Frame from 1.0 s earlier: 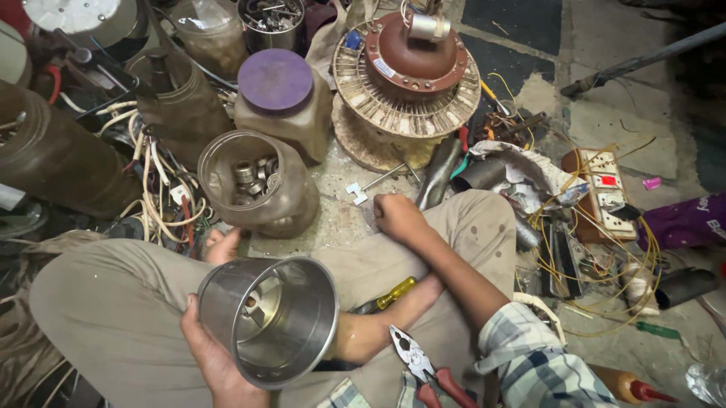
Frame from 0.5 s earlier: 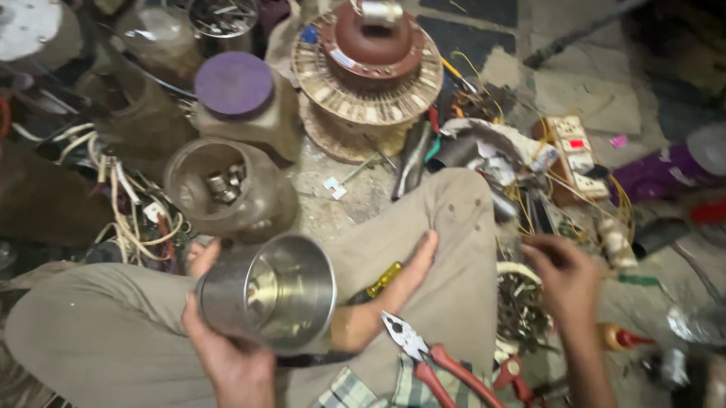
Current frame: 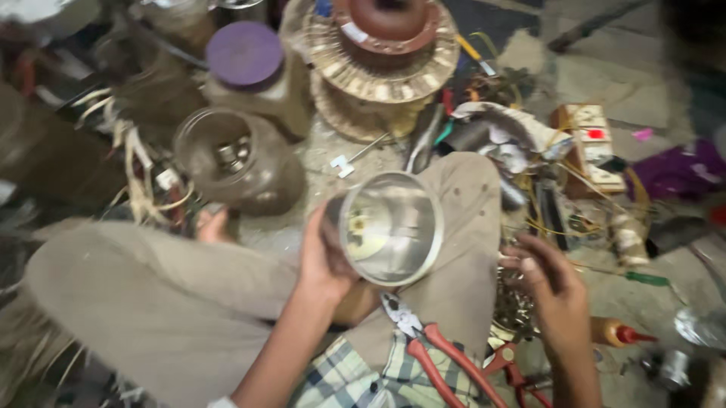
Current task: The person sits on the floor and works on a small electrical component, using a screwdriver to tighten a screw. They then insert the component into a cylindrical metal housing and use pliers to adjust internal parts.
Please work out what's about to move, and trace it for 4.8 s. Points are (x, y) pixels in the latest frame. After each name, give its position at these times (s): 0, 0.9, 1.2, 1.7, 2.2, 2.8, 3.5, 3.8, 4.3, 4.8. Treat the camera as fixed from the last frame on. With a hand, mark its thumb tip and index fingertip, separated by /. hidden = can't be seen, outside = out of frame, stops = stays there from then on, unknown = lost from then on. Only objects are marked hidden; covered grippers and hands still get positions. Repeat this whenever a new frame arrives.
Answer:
steel mixer grinder jar: (383, 229) (312, 215) (317, 217) (316, 218) (312, 221) (360, 245) (426, 256) (422, 263) (424, 265) (460, 265)
red-handled pliers: (427, 343) (417, 300) (430, 258) (430, 237) (585, 371) (523, 390) stops
yellow-handled screwdriver: (369, 264) (369, 264) (369, 264) (463, 287) (548, 308) (541, 322) (534, 335) stops
left hand: (322, 203)/(354, 201) (259, 193)/(287, 182) (257, 197)/(275, 185) (258, 202)/(281, 186) (268, 206)/(290, 192) (313, 213)/(336, 207) (440, 327)/(353, 168) (447, 315)/(361, 166) (438, 293)/(353, 168) (405, 202)/(438, 218)
right hand: (522, 265)/(520, 241) (384, 315)/(375, 282) (384, 253)/(374, 233) (388, 263)/(378, 244) (548, 325)/(570, 323) (514, 295)/(515, 278) (388, 268)/(393, 252) (386, 257)/(393, 242) (394, 254)/(400, 239) (505, 282)/(507, 263)

